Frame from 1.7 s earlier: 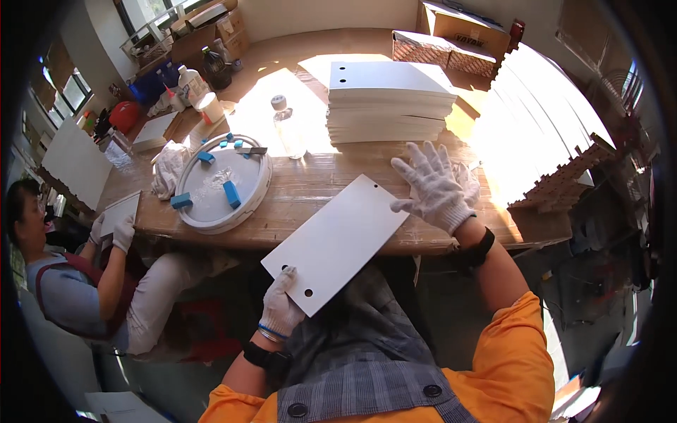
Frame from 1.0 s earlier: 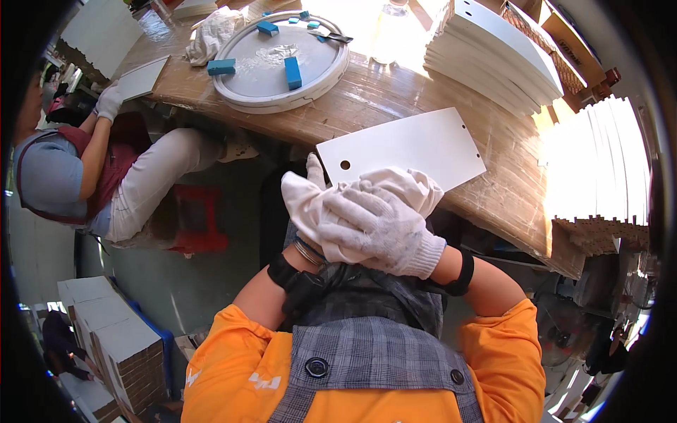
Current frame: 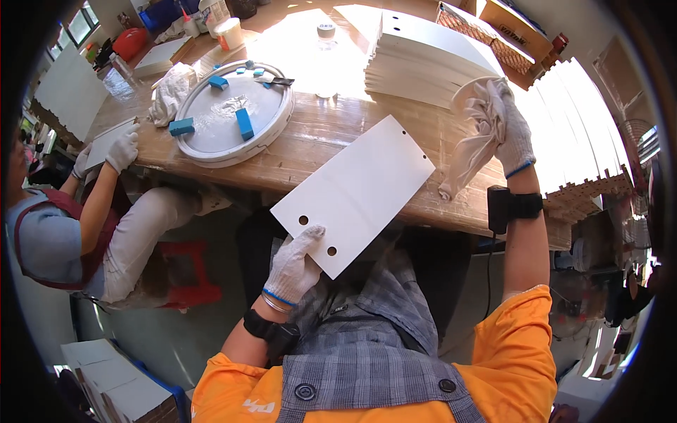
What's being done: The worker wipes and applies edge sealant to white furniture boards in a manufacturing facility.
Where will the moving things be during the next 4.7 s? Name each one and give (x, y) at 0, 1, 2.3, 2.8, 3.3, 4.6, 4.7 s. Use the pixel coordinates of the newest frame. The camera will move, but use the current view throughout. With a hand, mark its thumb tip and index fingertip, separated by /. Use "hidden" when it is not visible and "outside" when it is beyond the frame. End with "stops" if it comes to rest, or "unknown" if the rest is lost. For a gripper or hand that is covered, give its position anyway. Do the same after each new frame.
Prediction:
white board with two holes and a groove: (354, 195) (371, 224) (371, 207) (376, 203) (374, 204) stops
white wiping cloth: (476, 127) (435, 180) (402, 213) (413, 165) (414, 163) stops
long blue sealant block: (244, 124) (244, 124) (244, 124) (244, 124) (248, 120) (209, 107) (212, 104)
left hand: (317, 227)/(322, 213) (336, 248)/(348, 227) (287, 221)/(330, 219) (293, 200)/(285, 190) (259, 128)/(236, 121) (217, 111)/(206, 92) (219, 108)/(210, 87)
right hand: (489, 93)/(481, 94) (439, 206)/(433, 160) (427, 229)/(416, 202) (421, 180)/(415, 147) stops

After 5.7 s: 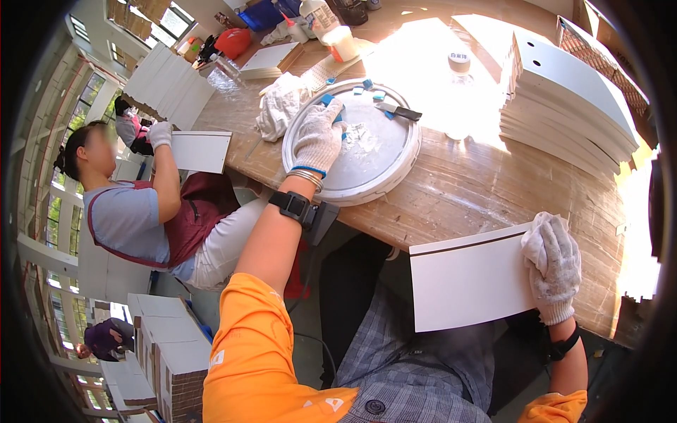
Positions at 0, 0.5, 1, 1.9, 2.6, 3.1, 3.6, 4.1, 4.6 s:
long blue sealant block: (338, 121) (331, 150) (358, 236) (390, 241) (385, 318) (403, 346) (403, 350) (406, 352) (378, 308)
left hand: (342, 125)/(339, 106) (315, 144)/(319, 136) (344, 230)/(350, 206) (398, 247)/(391, 211) (388, 319)/(385, 290) (406, 339)/(418, 329) (404, 339)/(418, 330) (408, 343)/(424, 334) (370, 305)/(371, 274)

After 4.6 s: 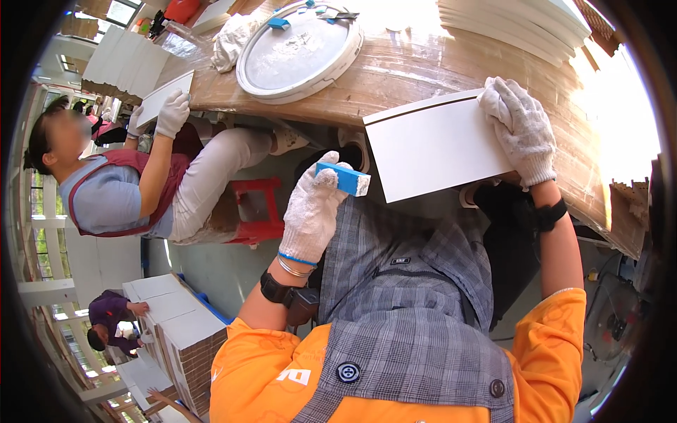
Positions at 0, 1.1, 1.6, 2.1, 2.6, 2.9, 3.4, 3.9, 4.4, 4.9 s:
white board with two holes and a groove: (441, 145) (446, 137) (446, 138) (448, 137) (456, 141) (428, 156) (415, 167) stops
white wiping cloth: (494, 103) (582, 130) stops
long blue sealant block: (343, 179) (363, 157) (373, 157) (483, 141) (551, 147) (555, 126) (521, 105) (501, 97) stops
left hand: (333, 174)/(332, 152) (339, 147)/(378, 144) (360, 150)/(385, 148) (366, 169)/(342, 136) (390, 158)/(404, 158) (360, 187)/(372, 181) (355, 209)/(363, 197) stops
right hand: (498, 116)/(501, 82) (476, 124)/(473, 93) (374, 159)/(360, 138) (493, 156)/(480, 127) (558, 156)/(548, 135) (565, 130)/(557, 110) (521, 100)/(527, 79) (495, 96)/(500, 67) stops

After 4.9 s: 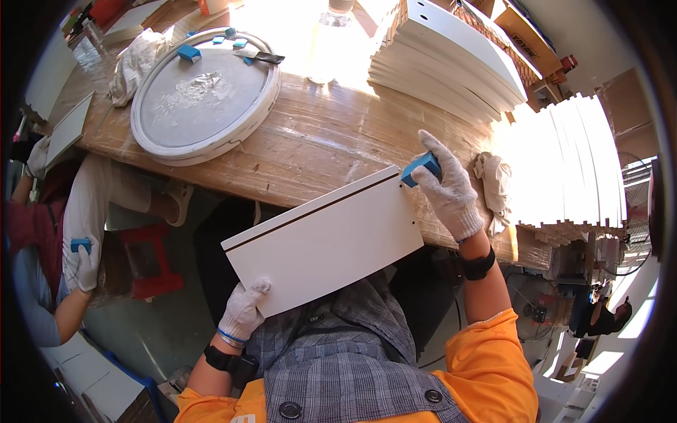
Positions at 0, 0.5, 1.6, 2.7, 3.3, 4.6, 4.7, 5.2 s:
white board with two holes and a groove: (326, 241) (326, 241) (326, 242) (324, 242) (326, 246) (322, 253) (321, 254) (328, 260)
long blue sealant block: (421, 169) (417, 175) (421, 176) (449, 190) (459, 234) (469, 249) stops
left hand: (265, 283)/(268, 267) (267, 282)/(270, 266) (268, 284)/(271, 266) (264, 283)/(269, 267) (253, 277)/(267, 262) (250, 279)/(222, 256) (256, 285)/(251, 263) (274, 301)/(273, 274)
right hand: (418, 172)/(424, 138) (414, 184)/(418, 143) (418, 188)/(420, 151) (445, 198)/(461, 163) (478, 231)/(463, 212) (486, 248)/(468, 228) stops

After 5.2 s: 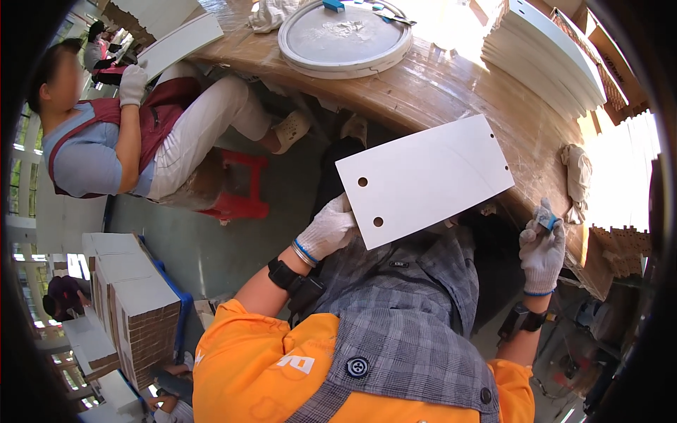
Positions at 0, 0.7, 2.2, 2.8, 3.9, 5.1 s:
white board with two holes and a groove: (428, 179) (423, 179) (412, 198) (412, 205) (428, 179) (423, 189)
long blue sealant block: (547, 220) (481, 132) (329, 134) (327, 143) (553, 194) (365, 42)
left hand: (366, 213)/(372, 190) (383, 203)/(391, 185) (395, 208)/(405, 196) (397, 211)/(407, 197) (364, 204)/(374, 198) (377, 214)/(396, 199)
right hand: (560, 221)/(546, 198) (500, 119)/(475, 99) (360, 148)/(304, 106) (361, 156)/(303, 118) (570, 197)/(566, 177) (367, 78)/(376, 39)

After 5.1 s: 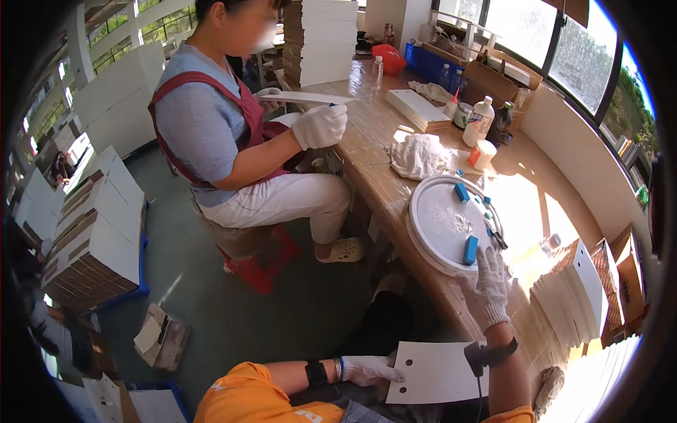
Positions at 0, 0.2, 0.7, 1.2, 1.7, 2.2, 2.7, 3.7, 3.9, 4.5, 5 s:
white board with two holes and a groove: (441, 372) (443, 368) (584, 373) hidden hidden hidden hidden hidden hidden hidden hidden
left hand: (402, 377)/(413, 369) (409, 374)/(417, 358) (516, 409)/(548, 379) unknown
right hand: (456, 278)/(478, 249) (472, 327)/(481, 309) outside/(527, 383) unknown

